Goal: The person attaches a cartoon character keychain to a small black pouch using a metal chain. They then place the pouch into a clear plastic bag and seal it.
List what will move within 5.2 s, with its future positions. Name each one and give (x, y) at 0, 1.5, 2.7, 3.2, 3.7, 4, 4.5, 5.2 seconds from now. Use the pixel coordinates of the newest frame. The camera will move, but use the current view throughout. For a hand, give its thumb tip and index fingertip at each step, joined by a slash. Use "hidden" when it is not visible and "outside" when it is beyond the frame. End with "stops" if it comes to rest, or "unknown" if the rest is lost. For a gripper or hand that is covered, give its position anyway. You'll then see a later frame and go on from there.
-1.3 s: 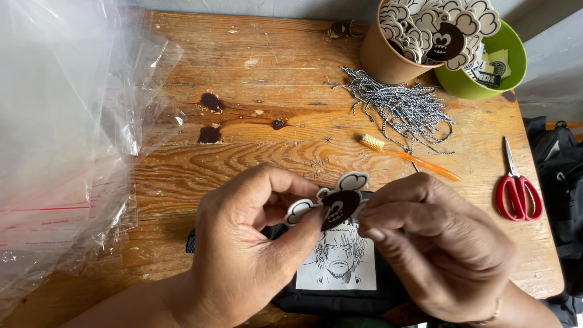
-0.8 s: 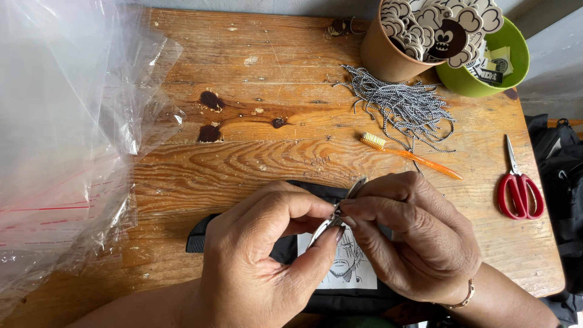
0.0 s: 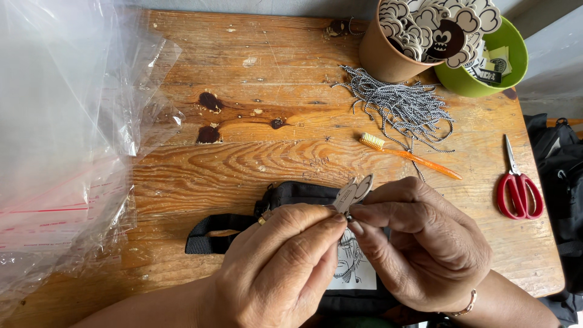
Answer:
skull-and-crossbones cartoon tag: (346, 200) (346, 198) (356, 228) (351, 234) (343, 185) (329, 205) (337, 199) (342, 218)
black-and-white chain-like cord: (348, 217) hidden (357, 233) (348, 223) (332, 176) (327, 183) (368, 213) (339, 178)
left hand: (338, 236)/(341, 220) (335, 241)/(340, 224) (348, 251)/(349, 236) (331, 222)/(329, 228) (305, 171)/(304, 174) (320, 168)/(311, 174) (320, 158)/(314, 169) (328, 165)/(321, 173)
right hand: (357, 227)/(358, 216) (354, 229)/(358, 213) (373, 233)/(367, 223) (364, 228)/(350, 220) (361, 177)/(350, 175) (351, 195)/(336, 192) (393, 225)/(348, 197) (365, 195)/(353, 185)

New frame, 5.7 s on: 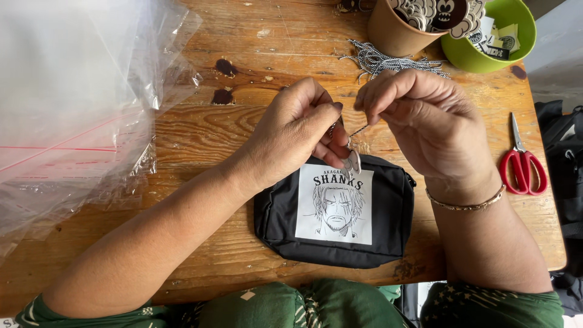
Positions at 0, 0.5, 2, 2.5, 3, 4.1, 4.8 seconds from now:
skull-and-crossbones cartoon tag: (351, 159) (355, 140) hidden (361, 140) hidden (356, 170) (364, 158)
black pouch with Shanks print: (333, 208) (333, 208) (337, 195) (338, 194) (342, 193) (344, 194) (349, 191)
left hand: (340, 109)/(334, 115) (336, 96)/(329, 103) (303, 132)/(307, 129) (308, 134)/(305, 139) (321, 133)/(314, 133) (318, 140)/(315, 150) (315, 139)/(318, 144)
right hand: (391, 108)/(377, 113) (344, 112)/(335, 106) (323, 129)/(317, 129) (331, 144)/(325, 135) (329, 133)/(328, 141) (330, 146)/(320, 146) (325, 139)/(326, 142)

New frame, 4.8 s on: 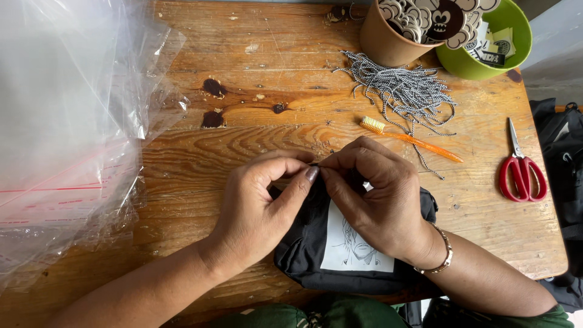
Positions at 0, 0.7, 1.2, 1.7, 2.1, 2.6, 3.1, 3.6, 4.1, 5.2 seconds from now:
skull-and-crossbones cartoon tag: (364, 189) (339, 201) (335, 196) (339, 186) (335, 193) (334, 193) (334, 194) (346, 185) hidden (341, 194)
black pouch with Shanks print: (352, 231) (351, 230) (351, 229) (351, 224) (352, 224) (352, 224) (352, 225) (352, 219) (355, 219) (356, 223)
left hand: (312, 172)/(315, 175) (317, 180)/(316, 179) (315, 172)/(312, 170) (302, 164)/(304, 150) (293, 168)/(290, 166) (296, 166)/(288, 169) (301, 159)/(297, 157) (305, 154)/(301, 153) (307, 150)/(308, 148) (310, 160)/(311, 149)
right hand: (323, 170)/(324, 173) (319, 170)/(311, 169) (318, 165)/(308, 163) (321, 157)/(313, 155) (317, 173)/(304, 167) (310, 173)/(306, 170) (308, 171)/(305, 167) (326, 164)/(323, 161) (316, 162)/(319, 157) (324, 165)/(327, 166)

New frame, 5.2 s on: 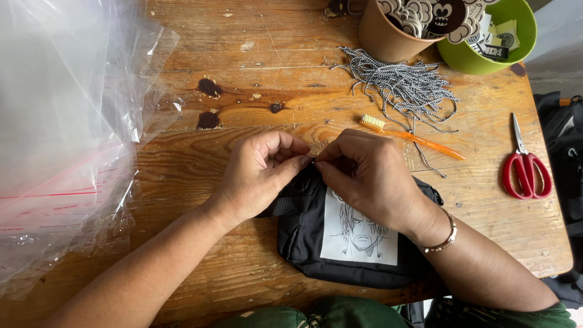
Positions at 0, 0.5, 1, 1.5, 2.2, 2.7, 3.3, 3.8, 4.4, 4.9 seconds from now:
black pouch with Shanks print: (356, 224) (358, 228) (359, 227) (360, 231) (360, 237) (361, 234) (363, 233) (363, 233) (365, 235) (365, 238)
left hand: (308, 159)/(309, 148) (311, 163)/(315, 154) (311, 168)/(313, 153) (306, 167)/(311, 161) (309, 188)/(308, 181) (313, 177)/(311, 166) (315, 177)/(316, 168) (314, 173)/(316, 162) (309, 173)/(316, 165) (309, 183)/(313, 176)
right hand: (322, 165)/(325, 166) (320, 168)/(326, 168) (320, 161)/(318, 159) (311, 168)/(311, 171) (314, 178)/(310, 176) (324, 175)/(332, 175) (324, 173)/(333, 180) (322, 170)/(330, 173) (319, 172)/(322, 174) (318, 183)/(321, 184)

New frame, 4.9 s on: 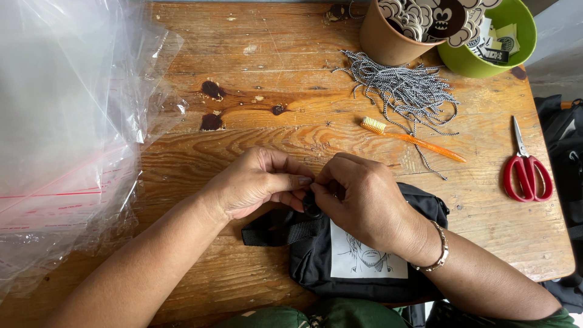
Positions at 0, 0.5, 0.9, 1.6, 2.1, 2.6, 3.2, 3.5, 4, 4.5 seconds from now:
skull-and-crossbones cartoon tag: hidden (341, 212) (334, 212) (330, 210) (332, 197) (339, 190) (341, 193) (337, 198) (324, 203) (324, 214)
black-and-white chain-like cord: hidden hidden hidden hidden (309, 180) (318, 170) (318, 176) (317, 171) (314, 163) (311, 166)
left hand: (310, 185)/(315, 177) (308, 184)/(316, 175) (307, 188)/(310, 186) (302, 174)/(308, 189) (298, 162)/(296, 166) (322, 182)/(319, 163) (321, 175)/(326, 173) (324, 176)/(326, 176) (319, 182)/(322, 178) (310, 179)/(314, 175)
right hand: (319, 185)/(322, 186) (318, 183)/(316, 181) (313, 189)/(313, 186) (310, 189)/(309, 185) (315, 174)/(304, 163) (318, 160)/(314, 163) (316, 160)/(310, 159) (317, 159)/(309, 160) (344, 162)/(343, 153) (330, 190)/(335, 189)

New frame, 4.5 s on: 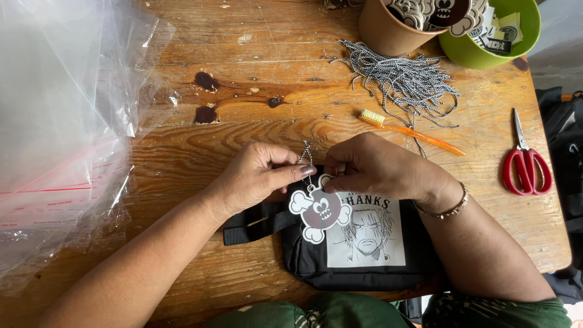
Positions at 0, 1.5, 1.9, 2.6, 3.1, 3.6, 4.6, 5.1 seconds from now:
skull-and-crossbones cartoon tag: (321, 209) (314, 196) (313, 200) (313, 195) stops
left hand: (307, 173)/(311, 169) (307, 146)/(317, 133) (307, 148)/(314, 128) (305, 163)/(302, 162) (301, 173)/(304, 152) (297, 153)/(299, 154) (293, 149)/(300, 141) (308, 150)/(308, 150)
right hand: (327, 184)/(332, 183) (297, 154)/(303, 167) (300, 168)/(297, 170) (311, 156)/(309, 154) (309, 164)/(304, 162) (306, 162)/(304, 158) (307, 156)/(306, 151) (304, 164)/(308, 164)

